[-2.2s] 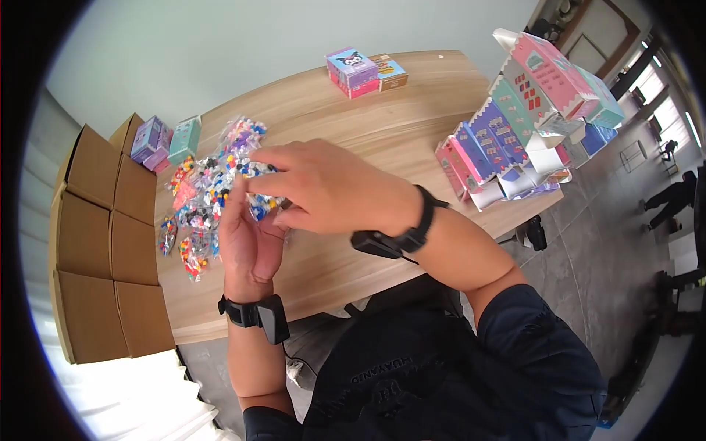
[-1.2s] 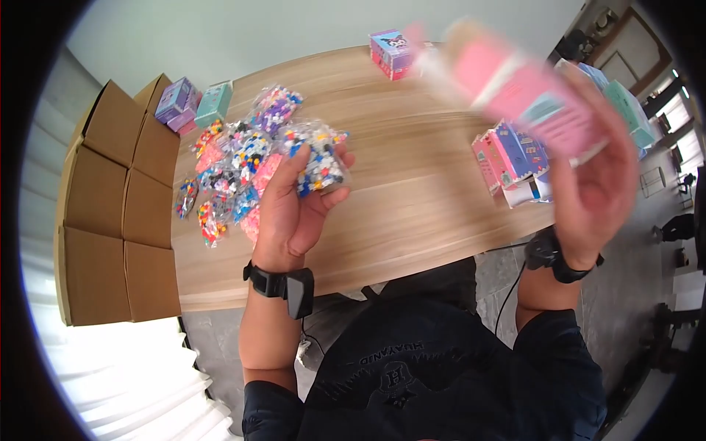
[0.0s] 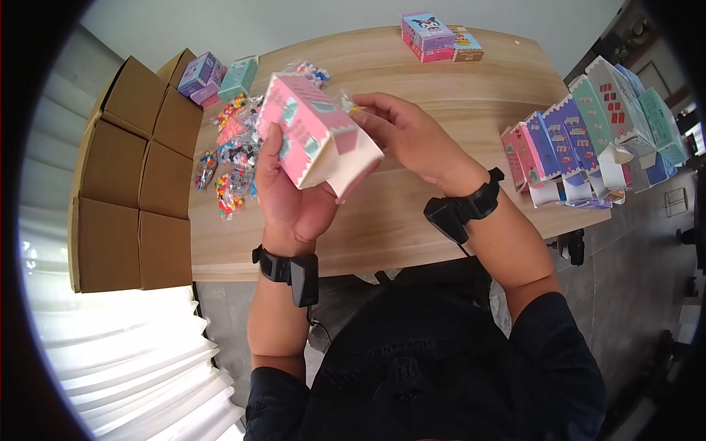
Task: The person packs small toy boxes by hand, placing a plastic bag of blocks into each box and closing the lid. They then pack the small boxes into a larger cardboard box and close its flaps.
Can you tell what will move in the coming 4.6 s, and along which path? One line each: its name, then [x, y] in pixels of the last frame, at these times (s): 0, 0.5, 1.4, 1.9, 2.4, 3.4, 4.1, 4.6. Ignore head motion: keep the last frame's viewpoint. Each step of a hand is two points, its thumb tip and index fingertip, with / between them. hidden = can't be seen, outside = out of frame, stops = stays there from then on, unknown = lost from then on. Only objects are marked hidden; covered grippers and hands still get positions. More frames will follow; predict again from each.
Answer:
pink toy box: [311, 130] [303, 125] [289, 123] [292, 122] [302, 123] [333, 133] [321, 128] [412, 110]
bag of blue, white and yellow blocks: [346, 105] [409, 81] [362, 175] [381, 162] [366, 154] [363, 163] [343, 126] [413, 108]
left hand: [265, 124]/[321, 103] [275, 119]/[312, 103] [251, 130]/[297, 102] [261, 125]/[309, 102] [270, 123]/[317, 107] [309, 127]/[353, 119] [290, 137]/[352, 118] [346, 144]/[341, 128]
right hand: [357, 117]/[345, 110] [425, 55]/[411, 50] [355, 173]/[359, 163] [373, 147]/[360, 112] [367, 159]/[372, 132] [382, 135]/[387, 100] [381, 136]/[380, 85] [437, 64]/[430, 33]

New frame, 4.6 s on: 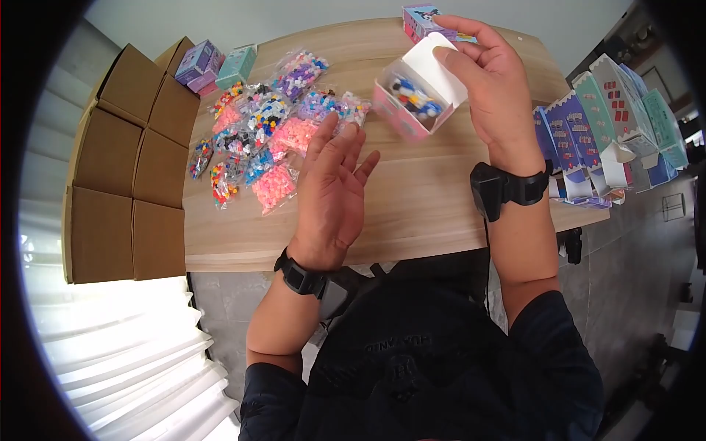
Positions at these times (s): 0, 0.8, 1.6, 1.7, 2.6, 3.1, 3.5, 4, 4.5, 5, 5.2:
pink toy box: [413, 99] [395, 118] [400, 130] [400, 129] [377, 101] [461, 16] [469, 24] stops
bag of purple and blue blocks: [317, 106] [317, 106] [317, 106] [317, 106] [317, 106] [317, 106] [317, 106] [317, 106] [321, 101] [369, 101] [369, 101]
left hand: [344, 132]/[339, 116] [381, 99]/[365, 75] [387, 112]/[361, 89] [388, 113]/[362, 89] [349, 91]/[342, 83] [360, 98]/[345, 82] [366, 101]/[353, 84] [352, 108]/[373, 129] [289, 102]/[334, 116] [324, 95]/[355, 119] [334, 99]/[361, 123]
right hand: [440, 53]/[434, 22] [412, 82]/[406, 69] [404, 89]/[401, 83] [403, 87]/[402, 84] [400, 103]/[392, 79] [477, 20]/[479, 18] [482, 27]/[486, 32] [353, 78]/[351, 65] [328, 111]/[318, 87] [455, 94]/[457, 66] unknown

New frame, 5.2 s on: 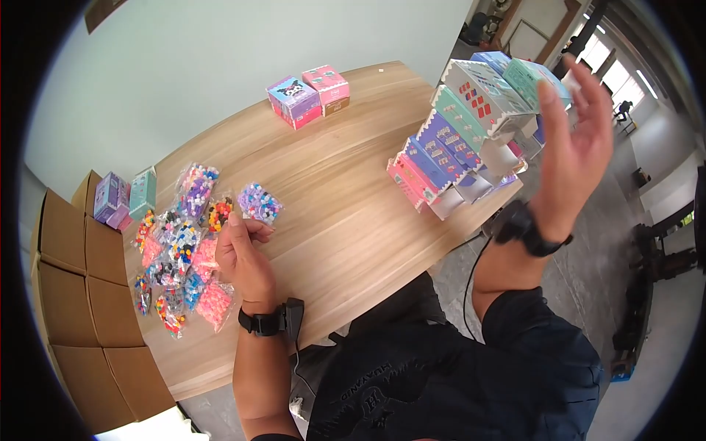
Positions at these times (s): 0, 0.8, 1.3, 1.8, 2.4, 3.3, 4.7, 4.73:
mint green and blue toy box: [535, 84] [334, 142] [227, 204] [212, 216] [210, 214] [211, 214] [220, 212] [220, 212]
bag of purple and blue blocks: [258, 203] [258, 203] [259, 198] [260, 194] [263, 187] [263, 200] [272, 210] [273, 209]
left hand: [228, 217]/[258, 228] [269, 215]/[226, 192] [257, 222]/[179, 206] [174, 236]/[191, 199] [178, 224]/[190, 193] [175, 224]/[191, 193] [180, 222]/[197, 191] [180, 222]/[198, 191]
right hand: [538, 87]/[566, 62] [333, 207]/[356, 80] [248, 210]/[236, 181] [281, 214]/[289, 212] [294, 171]/[292, 176] [285, 180]/[288, 175] [284, 181]/[290, 183] [286, 179]/[290, 181]

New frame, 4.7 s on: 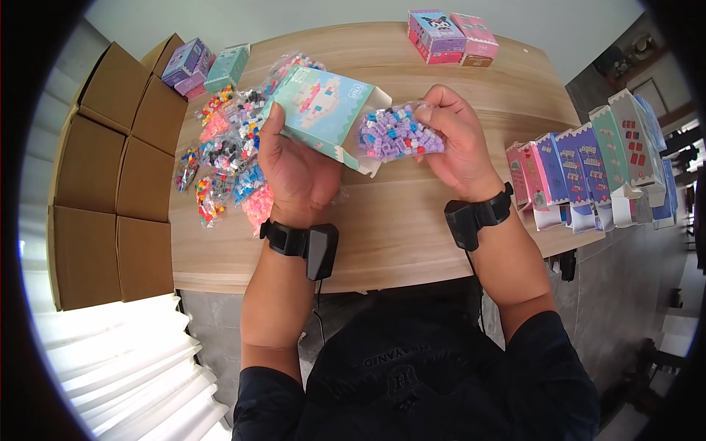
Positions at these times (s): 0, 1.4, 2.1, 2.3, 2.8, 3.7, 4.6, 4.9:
mint green and blue toy box: [322, 110] [342, 102] [396, 108] [398, 109] [398, 109] [387, 114] [407, 56] [397, 44]
left hand: [270, 103]/[305, 77] [317, 107]/[335, 88] [352, 107]/[376, 102] [358, 114]/[375, 105] [359, 123]/[367, 103] [342, 105]/[373, 103] [300, 108]/[314, 82] [286, 113]/[295, 84]
right hand: [422, 108]/[426, 112] [419, 100]/[419, 85] [443, 87]/[451, 65] [448, 77]/[439, 68] [435, 86]/[437, 67] [425, 97]/[431, 87] [419, 62]/[419, 62] [403, 61]/[401, 63]

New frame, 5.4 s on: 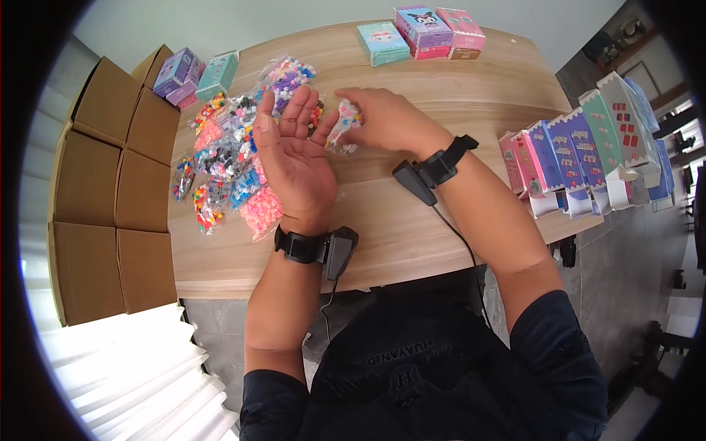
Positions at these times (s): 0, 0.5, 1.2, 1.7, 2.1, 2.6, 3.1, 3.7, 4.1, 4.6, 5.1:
gray toy box: [628, 121] [628, 121] [630, 118] [396, 91] [384, 108] [389, 115] [384, 116] [371, 115] [351, 96] [359, 99] [366, 95]
bag of white and pink blocks: [345, 123] [395, 133] [372, 131] [381, 152] [381, 152] [381, 152] [381, 152] [381, 152] [381, 152] [403, 127] [458, 64]
left hand: [259, 122]/[271, 92] [373, 127]/[368, 107] [352, 118]/[357, 107] [321, 104]/[364, 95] [356, 115]/[370, 113] [356, 123]/[373, 109] [352, 120]/[367, 106] [332, 114]/[359, 101] [315, 111]/[355, 92] [312, 112]/[338, 86] [342, 109]/[345, 97]
right hand: [343, 135]/[343, 94] [389, 140]/[383, 87] [627, 166]/[658, 141] [448, 129]/[434, 107] [407, 131]/[391, 121] [450, 86]/[433, 78] [441, 98]/[430, 72] [437, 106]/[428, 103] [415, 124]/[431, 63] [403, 121]/[404, 103] [477, 79]/[480, 62]

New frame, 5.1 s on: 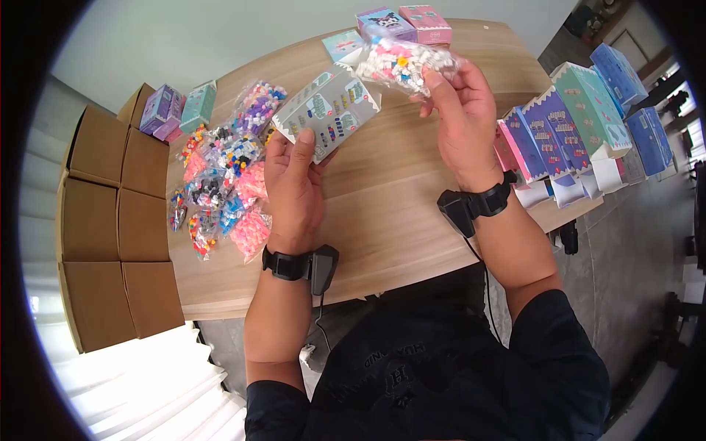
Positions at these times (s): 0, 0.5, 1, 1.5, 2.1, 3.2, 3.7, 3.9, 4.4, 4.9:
gray toy box: [327, 111] [328, 114] [325, 114] [344, 120] [334, 116] [341, 119] [342, 122] [345, 121] [341, 40] [342, 42]
bag of white and pink blocks: [404, 65] [408, 70] [406, 89] [403, 85] hidden hidden hidden hidden hidden hidden
left hand: [301, 131]/[305, 118] [298, 131]/[304, 118] [295, 132]/[301, 118] [310, 134]/[318, 116] [298, 133]/[315, 116] [306, 134]/[319, 116] [311, 134]/[321, 119] [305, 133]/[314, 117] [283, 134]/[298, 119] [289, 134]/[306, 121]
right hand: [431, 76]/[434, 57] [438, 69]/[444, 52] [428, 75]/[422, 65] [420, 77]/[419, 66] [409, 98]/[402, 62] [392, 106]/[384, 95] [383, 112]/[380, 79] [383, 114]/[378, 94] [350, 44]/[349, 50] [351, 53]/[350, 61]

